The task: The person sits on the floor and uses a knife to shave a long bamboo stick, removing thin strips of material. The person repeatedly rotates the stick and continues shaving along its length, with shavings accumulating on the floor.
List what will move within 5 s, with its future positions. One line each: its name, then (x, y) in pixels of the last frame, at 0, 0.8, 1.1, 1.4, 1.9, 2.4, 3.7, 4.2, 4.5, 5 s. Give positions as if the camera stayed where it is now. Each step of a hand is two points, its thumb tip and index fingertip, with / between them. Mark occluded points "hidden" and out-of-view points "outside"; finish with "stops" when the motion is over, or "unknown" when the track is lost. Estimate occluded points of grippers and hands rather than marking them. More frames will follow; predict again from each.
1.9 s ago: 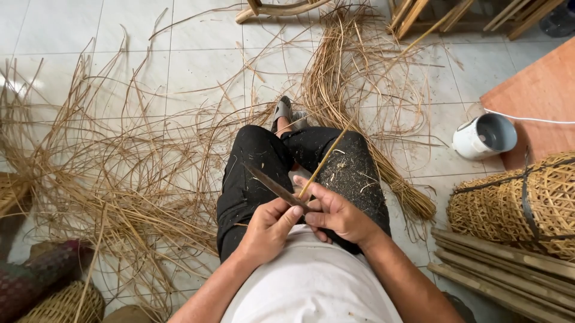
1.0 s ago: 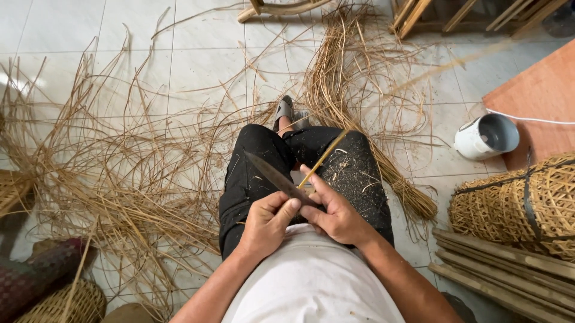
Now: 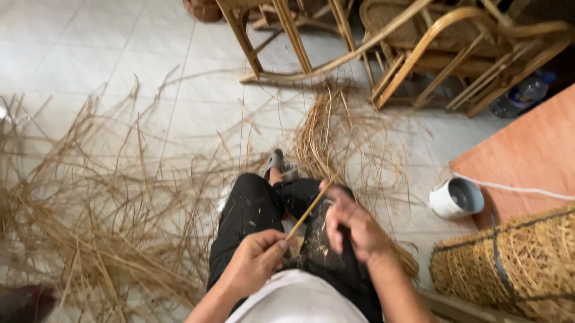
long knife with black handle: (340, 215) (332, 231) (339, 220) (343, 211) (298, 226) (293, 232) (284, 238) (281, 235) stops
left hand: (286, 241)/(299, 246) (286, 245)/(291, 256) (285, 247)/(284, 259) (285, 250)/(280, 263) (292, 245)/(288, 257) (292, 248)/(295, 256) (297, 252)/(309, 248) (295, 251)/(306, 248) (294, 249)/(306, 249) (294, 245)/(305, 243)
right hand: (334, 209)/(320, 188) (325, 228)/(307, 206) (337, 213)/(321, 193) (338, 207)/(325, 191) (310, 252)/(288, 227) (308, 250)/(290, 229) (295, 256)/(285, 221) (294, 255)/(284, 220) (293, 254)/(283, 218) (291, 249)/(286, 214)

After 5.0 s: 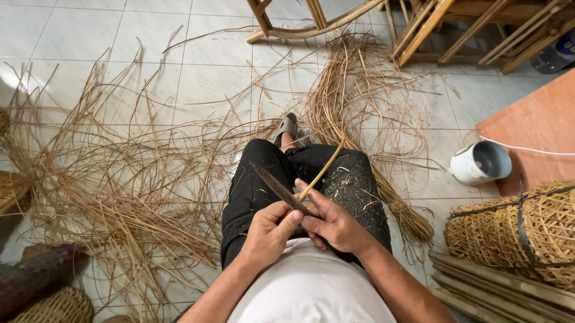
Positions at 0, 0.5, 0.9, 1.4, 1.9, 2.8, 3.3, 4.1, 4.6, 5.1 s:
long knife with black handle: (291, 199) (289, 197) (289, 201) (322, 180) (304, 206) (343, 191) (347, 191) (309, 215) (302, 211) (366, 175)
long thin bamboo stick: (315, 180) (314, 184) (315, 186) (311, 193) (315, 193) (312, 194) (314, 196) (322, 200) (323, 188) (319, 196)
left hand: (302, 214)/(314, 212) (298, 213)/(305, 209) (300, 218)/(312, 219) (293, 216)/(298, 215) (297, 215)/(294, 227) (288, 220)/(291, 217) (296, 219)/(296, 228) (300, 223)/(305, 228) (304, 214)/(312, 220) (297, 223)/(298, 229)
right hand: (300, 217)/(295, 180) (301, 218)/(299, 178) (299, 220)/(297, 178) (324, 197)/(311, 176) (311, 222)/(290, 200) (334, 186)/(317, 175) (338, 185)/(321, 170) (317, 235)/(295, 208) (313, 232)/(292, 200) (360, 177)/(346, 152)

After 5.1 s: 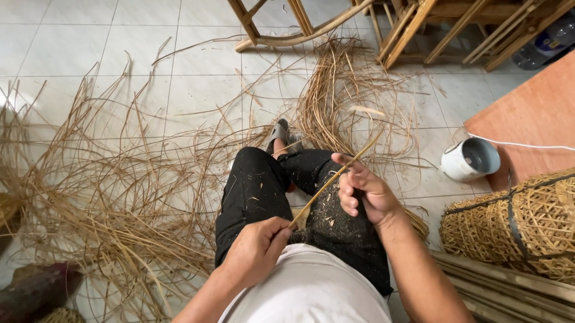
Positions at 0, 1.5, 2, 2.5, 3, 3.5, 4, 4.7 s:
long knife with black handle: (355, 179) (307, 195) (294, 208) (289, 210) (288, 215) (287, 212) (288, 211) (304, 200)
long thin bamboo stick: (310, 203) (307, 203) (311, 191) (311, 190) (315, 194) stops
left hand: (289, 231)/(291, 236) (286, 236)/(294, 239) (292, 222)/(308, 225) (302, 224)/(313, 226) (302, 232)/(316, 223) (300, 228)/(314, 222) (300, 228)/(311, 236) (298, 223)/(309, 213)
right hand: (349, 181)/(334, 158) (316, 217)/(301, 197) (302, 227)/(288, 196) (298, 227)/(289, 188) (299, 234)/(291, 190) (300, 234)/(291, 190) (300, 234)/(292, 190) (312, 223)/(293, 187)

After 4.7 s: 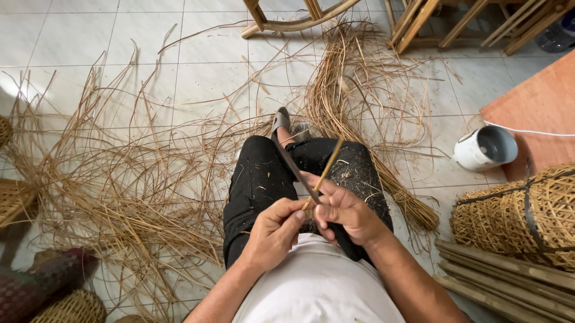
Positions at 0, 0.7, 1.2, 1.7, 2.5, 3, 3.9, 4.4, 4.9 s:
long knife with black handle: (309, 189) (301, 189) (344, 188) (303, 208) (301, 212) (350, 172) (329, 178) (311, 189) (303, 202)
long thin bamboo stick: (319, 184) (319, 175) (314, 187) (321, 182) (316, 194) (314, 196) (311, 188) (317, 189) (322, 185)
left hand: (303, 213)/(314, 203) (296, 212)/(301, 207) (295, 214)/(304, 213) (298, 210)/(307, 214) (297, 219)/(303, 229) (295, 220)/(290, 230) (295, 212)/(295, 223) (295, 216)/(305, 212) (308, 217)/(320, 221)
right hand: (317, 214)/(298, 176) (306, 209)/(297, 180) (338, 187)/(323, 159) (315, 229)/(293, 199) (313, 227)/(290, 203) (342, 176)/(325, 163) (331, 192)/(314, 164) (321, 209)/(304, 181) (312, 217)/(295, 191)

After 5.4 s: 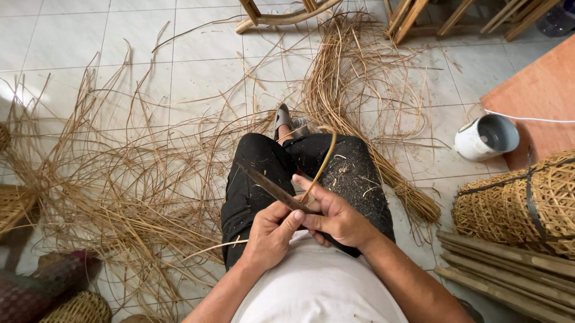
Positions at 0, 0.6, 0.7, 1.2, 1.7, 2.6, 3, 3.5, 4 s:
long knife with black handle: (289, 200) (286, 206) (287, 198) (340, 175) (311, 197) (299, 194) (331, 175) (301, 198) (333, 173)
long thin bamboo stick: (314, 180) (312, 184) (312, 179) (307, 191) (306, 185) (307, 185) (305, 192) (306, 181) (307, 188)
left hand: (301, 215)/(315, 210) (300, 222)/(318, 208) (296, 212)/(308, 211) (289, 216)/(295, 212) (285, 210)/(288, 214) (287, 212)/(302, 210) (282, 219)/(296, 218) (283, 213)/(289, 209) (288, 216)/(296, 217)
right hand: (300, 216)/(294, 178) (300, 224)/(294, 177) (297, 218)/(299, 169) (339, 182)/(322, 155) (314, 206)/(291, 186) (308, 215)/(289, 187) (333, 190)/(313, 166) (311, 208)/(292, 180) (320, 187)/(304, 161)

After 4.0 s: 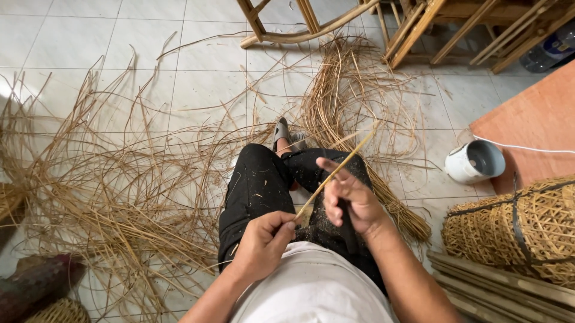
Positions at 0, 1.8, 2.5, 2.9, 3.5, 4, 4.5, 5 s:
long knife with black handle: (340, 184) hidden hidden hidden (307, 209) (321, 190) (329, 189) (303, 213)
long thin bamboo stick: (313, 197) (284, 194) (282, 195) (279, 191) (295, 195) (301, 191) (306, 194) (310, 199)
left hand: (293, 223)/(300, 225) (267, 222)/(277, 223) (264, 224)/(274, 224) (265, 224)/(272, 221) (274, 225)/(284, 223) (283, 221)/(291, 226) (284, 217)/(292, 221) (283, 223)/(291, 229)

